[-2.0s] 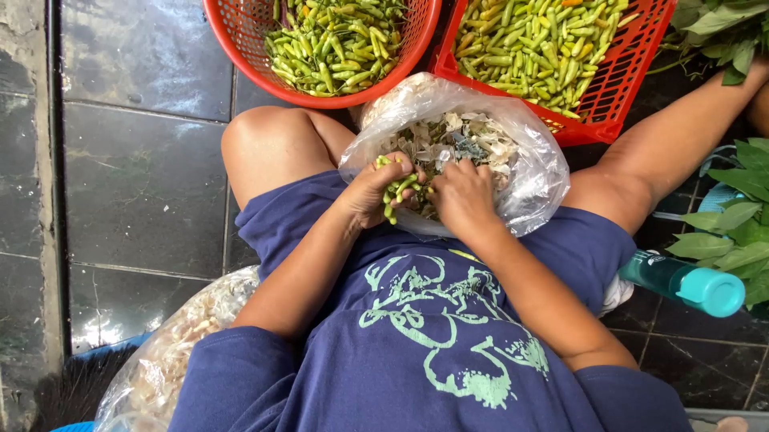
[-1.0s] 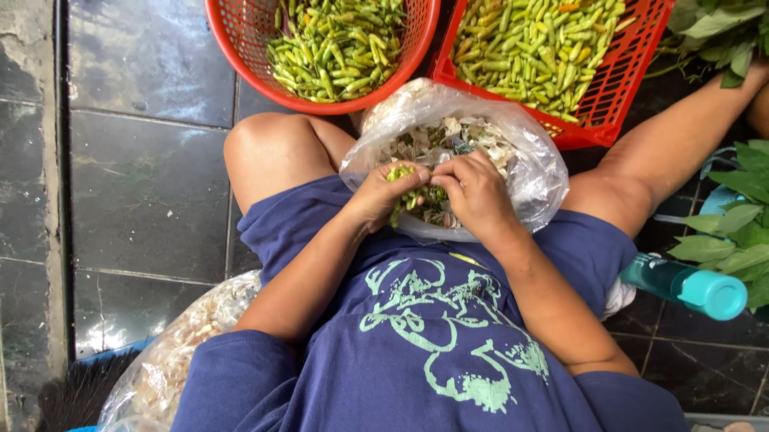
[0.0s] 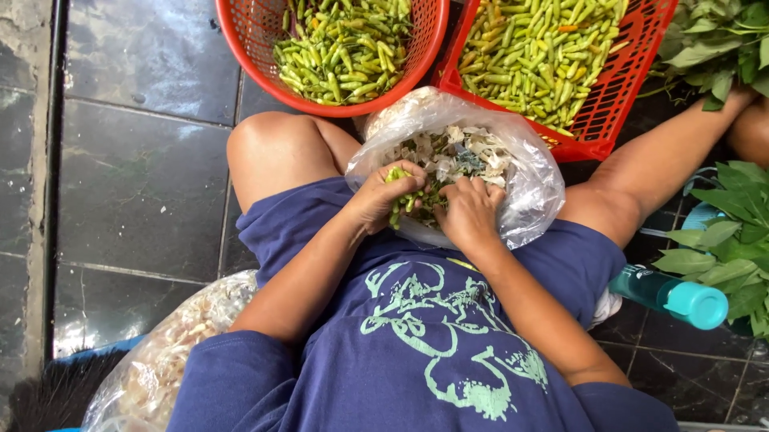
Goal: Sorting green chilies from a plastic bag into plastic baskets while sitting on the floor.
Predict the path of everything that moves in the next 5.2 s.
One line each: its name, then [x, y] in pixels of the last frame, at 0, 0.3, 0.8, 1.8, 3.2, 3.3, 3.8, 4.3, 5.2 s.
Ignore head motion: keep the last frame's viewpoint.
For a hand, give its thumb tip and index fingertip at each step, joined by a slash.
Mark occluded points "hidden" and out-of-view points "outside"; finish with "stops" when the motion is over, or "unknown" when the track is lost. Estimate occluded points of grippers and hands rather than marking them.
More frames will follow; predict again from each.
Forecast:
handful of green chilies: [402, 196] [404, 192] [403, 191] [405, 199] [400, 191] [399, 191] [380, 225] [402, 215] [416, 191]
left hand: [422, 180]/[423, 175] [424, 180]/[421, 176] [432, 179]/[428, 169] [422, 177]/[423, 177] [408, 184]/[405, 182] [402, 193]/[399, 191] [397, 217]/[394, 212] [416, 191]/[422, 196] [414, 162]/[415, 176]
right hand: [432, 206]/[442, 197] [433, 203]/[440, 189] [441, 190]/[437, 173] [437, 186]/[437, 189] [427, 206]/[425, 203] [421, 216]/[419, 212] [425, 217]/[421, 206] [438, 197]/[444, 197] [438, 204]/[436, 170]

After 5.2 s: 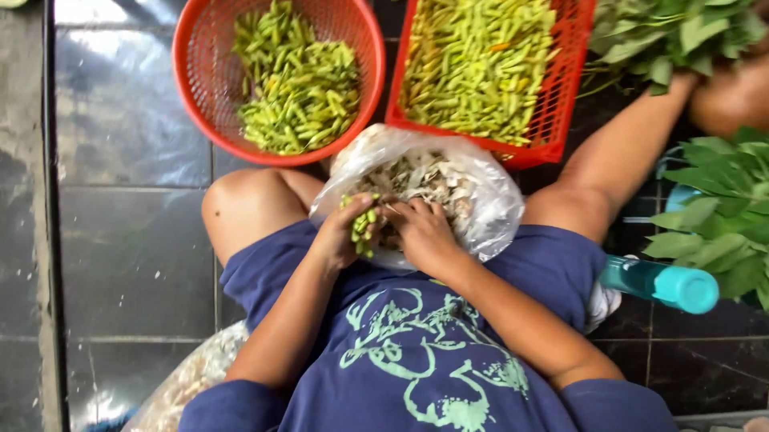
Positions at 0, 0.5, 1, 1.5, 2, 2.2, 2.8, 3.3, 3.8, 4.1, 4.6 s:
handful of green chilies: [363, 224] [351, 224] [347, 231] [349, 229] [317, 216] [318, 216] [325, 216] stops
clear plastic bag of peels and stems: [418, 197] [418, 197] [401, 203] stops
left hand: [354, 199]/[360, 211] [348, 203]/[353, 208] [350, 204]/[354, 206] [351, 204]/[355, 205] [309, 187]/[313, 189] [311, 186]/[313, 189] [319, 188]/[321, 190] stops
right hand: [393, 233]/[383, 203] [420, 202]/[410, 188] [405, 204]/[390, 190] [426, 178]/[420, 170] [380, 206]/[370, 197] [395, 199]/[392, 203] [399, 212]/[398, 206] [416, 184]/[413, 167] [395, 253]/[392, 245] [369, 218]/[358, 186] [416, 236]/[410, 234]

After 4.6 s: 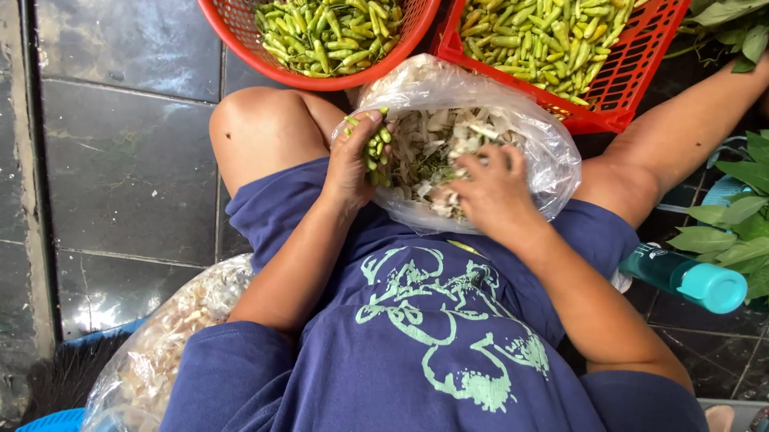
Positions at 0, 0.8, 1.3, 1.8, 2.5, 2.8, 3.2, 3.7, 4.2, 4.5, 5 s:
handful of green chilies: [376, 148] [381, 157] [389, 161] [395, 172] [391, 162] [391, 164] [392, 161] [393, 164] [398, 173] [403, 178] [403, 188]
left hand: [374, 113]/[374, 114] [385, 129]/[383, 130] [406, 145]/[407, 133] [411, 152]/[415, 151] [406, 139]/[408, 140] [405, 140]/[407, 140] [407, 138]/[409, 137] [408, 140]/[409, 140] [418, 158]/[418, 153] [428, 171]/[427, 162] [426, 172]/[426, 174]
right hand: [463, 191]/[458, 187] [407, 158]/[419, 160] [437, 156]/[439, 150] [420, 166]/[426, 168] [465, 172]/[446, 156] [475, 142]/[464, 123] [458, 180]/[445, 185] [457, 199]/[461, 185] [456, 186]/[453, 171] [443, 174]/[446, 163] [430, 185]/[430, 184]

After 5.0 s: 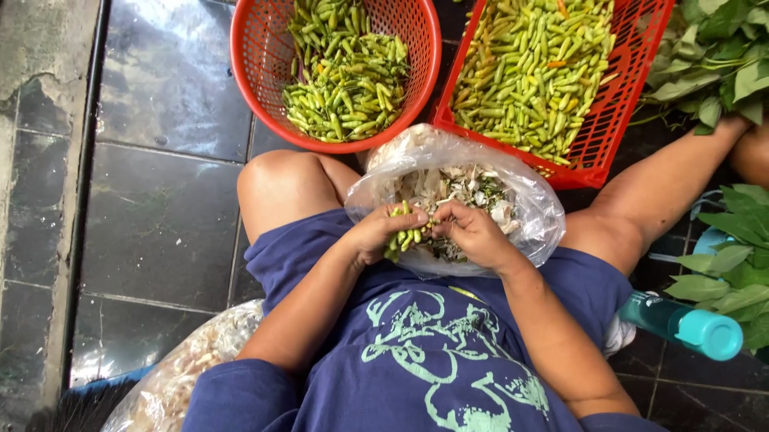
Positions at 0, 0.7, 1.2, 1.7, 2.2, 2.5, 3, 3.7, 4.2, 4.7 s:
handful of green chilies: [404, 233] [390, 216] [389, 215] [386, 214] [381, 216] [373, 206] [354, 204] [364, 205] stops
left hand: [424, 218]/[425, 220] [402, 192]/[403, 196] [401, 191]/[402, 193] [393, 189]/[397, 192] [389, 192]/[390, 194] [376, 176]/[380, 181] [352, 177]/[359, 178] [361, 178]/[367, 179] [364, 178]/[370, 179] [371, 182]/[377, 185]
right hand: [428, 229]/[429, 228] [452, 213]/[444, 180] [461, 195]/[456, 158] [441, 198]/[438, 167] [393, 243]/[396, 227] [437, 211]/[430, 196] [458, 188]/[456, 170] [427, 207]/[414, 198] [470, 224]/[474, 219] [469, 187]/[472, 186]

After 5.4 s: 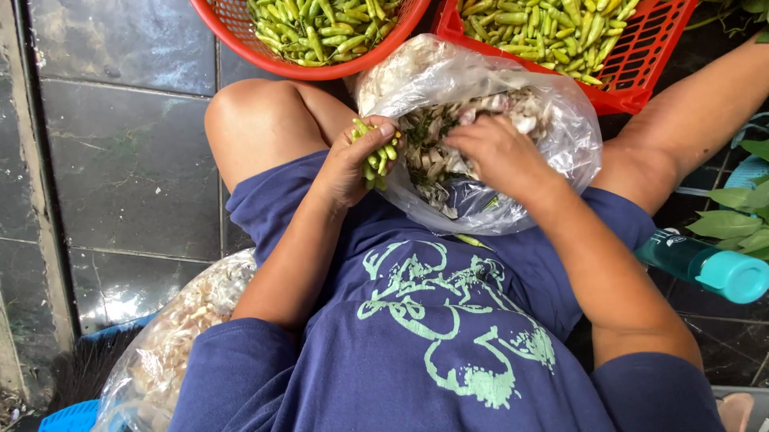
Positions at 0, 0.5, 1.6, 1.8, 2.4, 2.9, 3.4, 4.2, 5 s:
handful of green chilies: [377, 154] [378, 154] [374, 166] [375, 166] [410, 115] hidden hidden hidden hidden
clear plastic bag of peels and stems: [477, 138] [475, 135] [463, 139] [465, 142] [475, 152] [472, 163] [472, 152] [464, 148] [463, 147]
left hand: [388, 127]/[394, 127] [391, 127]/[396, 126] [381, 135]/[389, 136] [383, 131]/[391, 135] [416, 57]/[426, 68] outside [457, 60]/[460, 46] [436, 169]/[440, 164] [426, 189]/[418, 169]
right hand: [463, 143]/[450, 144] [452, 134]/[446, 135] [450, 246]/[455, 246] [478, 141]/[482, 126] [432, 213]/[428, 193] [465, 176]/[461, 169] [418, 209]/[411, 200] [442, 203]/[452, 184] [461, 139]/[443, 139]

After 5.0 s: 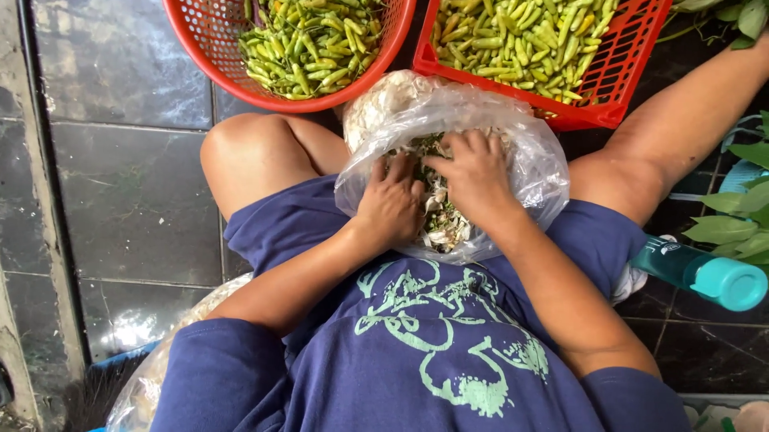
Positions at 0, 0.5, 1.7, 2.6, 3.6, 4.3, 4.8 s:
left hand: [418, 210]/[409, 191] [415, 203]/[408, 187] [395, 161]/[405, 159] [398, 161]/[407, 159] [424, 217]/[423, 215] [424, 196]/[421, 181] [397, 97]/[394, 154]
right hand: [449, 162]/[431, 162] [433, 161]/[437, 157] [457, 155]/[442, 145] [439, 159]/[446, 159] [471, 131]/[455, 123] [456, 158]/[462, 143] [418, 148]/[430, 124]

